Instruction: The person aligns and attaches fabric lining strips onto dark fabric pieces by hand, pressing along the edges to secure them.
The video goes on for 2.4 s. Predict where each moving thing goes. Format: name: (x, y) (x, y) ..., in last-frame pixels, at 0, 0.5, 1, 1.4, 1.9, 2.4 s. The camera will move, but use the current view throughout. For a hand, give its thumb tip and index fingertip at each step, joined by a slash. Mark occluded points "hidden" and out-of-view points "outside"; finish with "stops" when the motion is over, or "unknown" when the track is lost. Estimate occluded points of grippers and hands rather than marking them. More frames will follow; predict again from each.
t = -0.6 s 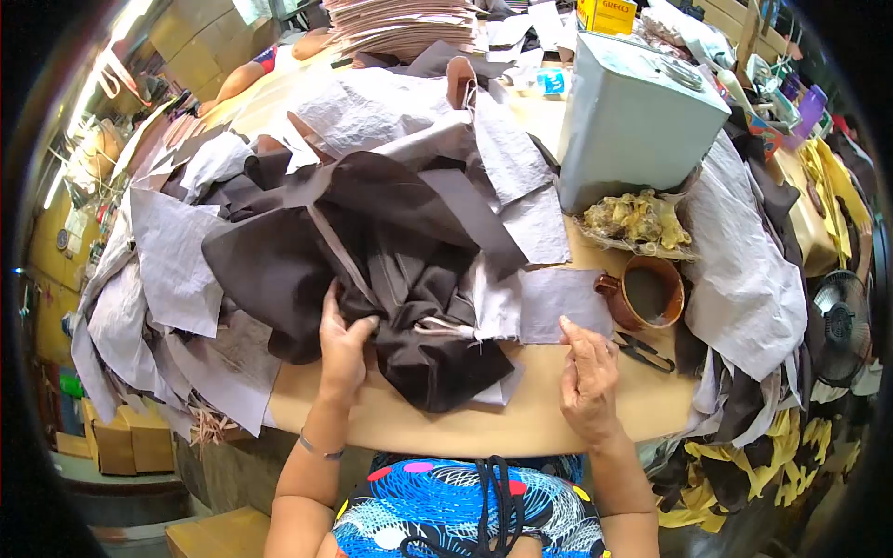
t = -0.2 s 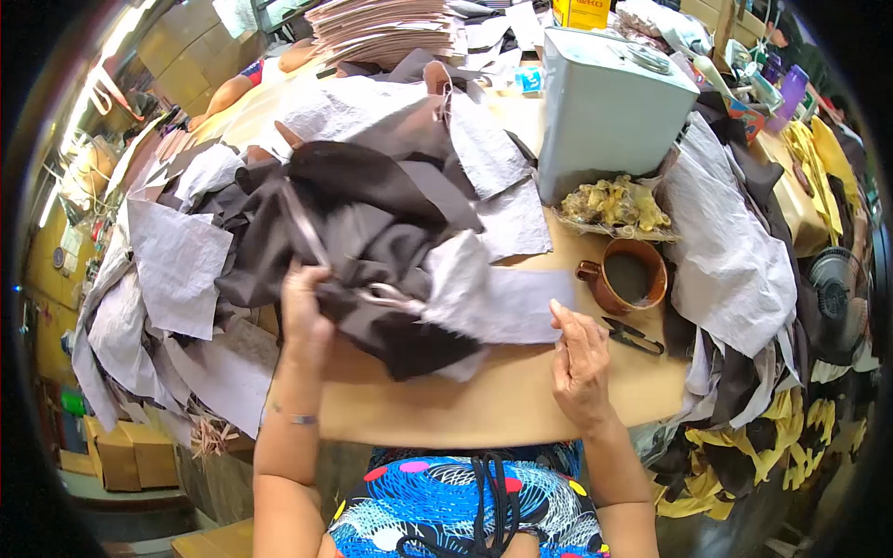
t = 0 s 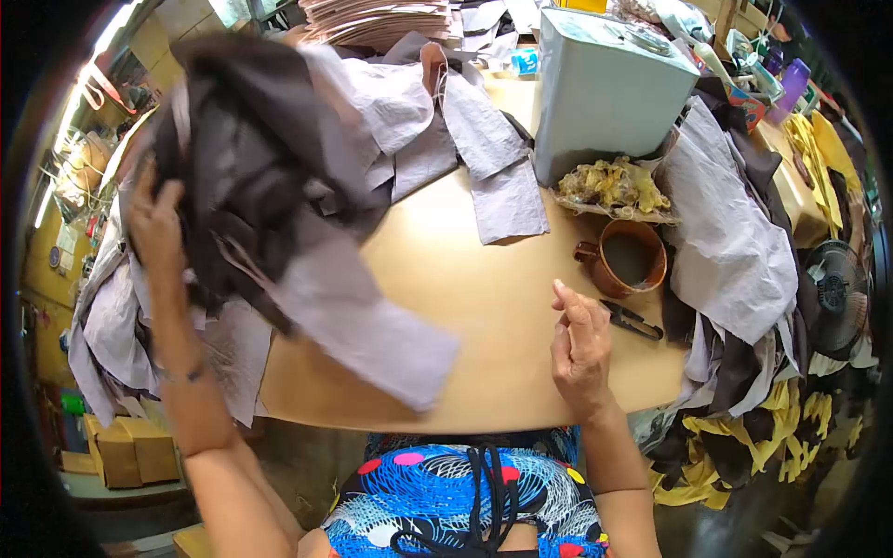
bundle of dark fabric and pale lining pieces: (272, 202) (358, 264) (337, 283) (371, 297) (365, 301) (365, 293)
left hand: (179, 184)/(178, 155) (274, 318)/(281, 295) (184, 309)/(178, 293) (369, 342)/(372, 328) (372, 371)/(382, 360) (353, 186)/(358, 159)
right hand: (566, 333)/(559, 283) (565, 330)/(598, 277) (539, 293)/(517, 225) (551, 287)/(537, 214) (548, 259)/(553, 200) (529, 294)/(534, 237)

